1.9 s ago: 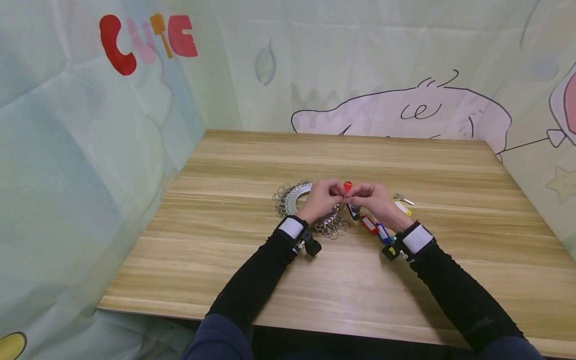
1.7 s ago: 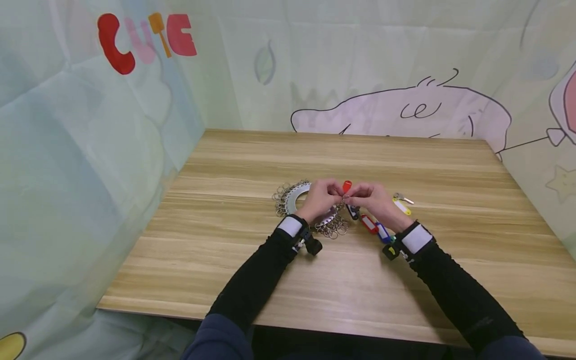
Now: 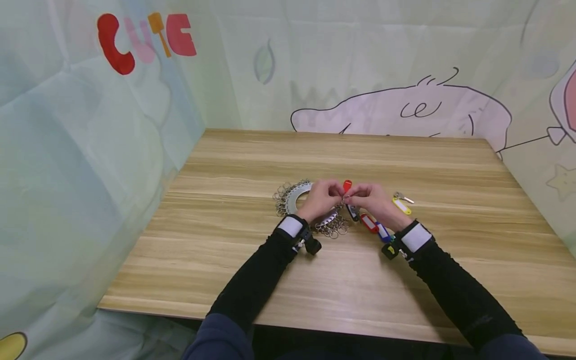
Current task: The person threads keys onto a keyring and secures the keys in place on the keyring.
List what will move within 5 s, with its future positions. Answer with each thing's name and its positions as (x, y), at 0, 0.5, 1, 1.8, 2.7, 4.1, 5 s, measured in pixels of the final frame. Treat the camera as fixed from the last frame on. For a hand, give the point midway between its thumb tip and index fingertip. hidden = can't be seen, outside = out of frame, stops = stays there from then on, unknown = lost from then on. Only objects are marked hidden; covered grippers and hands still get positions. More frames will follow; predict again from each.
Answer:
key with black tag: (352, 210) (353, 209) (354, 209) (355, 208) (360, 202) (359, 192) (359, 193)
left hand: (331, 198) (330, 198) (333, 196) (333, 196) (332, 195) (334, 215) (339, 215)
right hand: (334, 199) (333, 199) (335, 197) (336, 198) (346, 192) (343, 183) (385, 192)

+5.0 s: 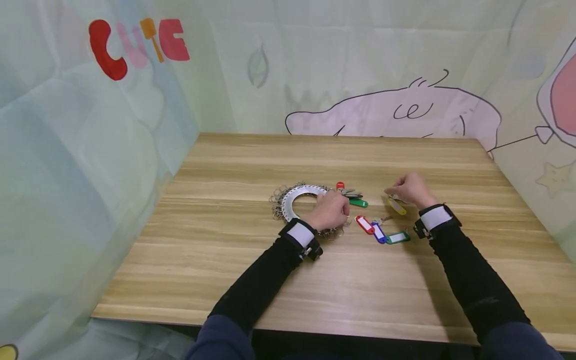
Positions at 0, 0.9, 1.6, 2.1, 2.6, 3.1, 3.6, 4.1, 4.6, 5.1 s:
key with yellow tag: (395, 202) (385, 188) (361, 211) (360, 211) (357, 211) (353, 214) (354, 213) (353, 214) (346, 214) (346, 216)
left hand: (334, 216) (329, 202) stops
right hand: (379, 192) (365, 176) (335, 203) stops

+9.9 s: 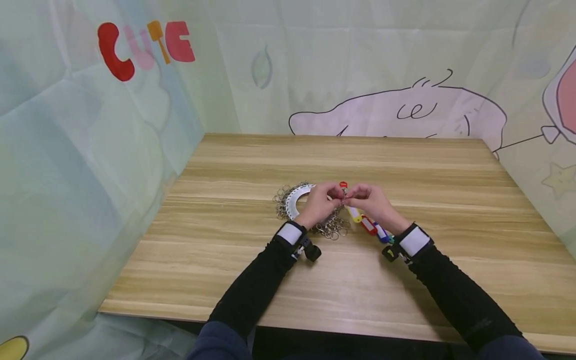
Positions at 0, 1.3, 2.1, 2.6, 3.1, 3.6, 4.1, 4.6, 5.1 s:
key with yellow tag: (354, 212) (353, 212) (354, 212) (354, 214) (355, 213) (355, 213) (355, 213) (356, 214) (363, 196)

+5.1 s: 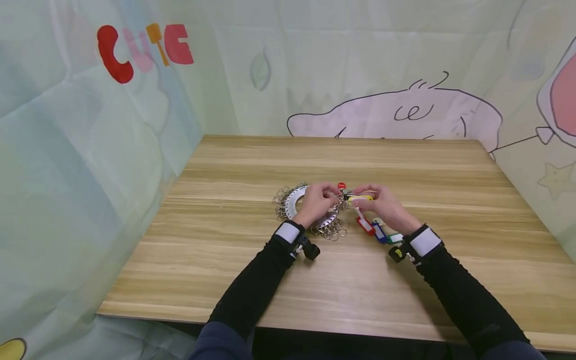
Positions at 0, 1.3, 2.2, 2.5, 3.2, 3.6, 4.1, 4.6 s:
key with blue tag: (379, 233) (379, 233) (379, 233) (379, 233) (369, 222) (368, 203) (357, 217) (354, 217)
left hand: (327, 197) (327, 196) (332, 222) (332, 221) (333, 206) (333, 207) (330, 204) (330, 202)
right hand: (342, 198) (343, 189) (344, 180) (356, 206) (358, 211) (345, 196) (333, 209) (332, 209)

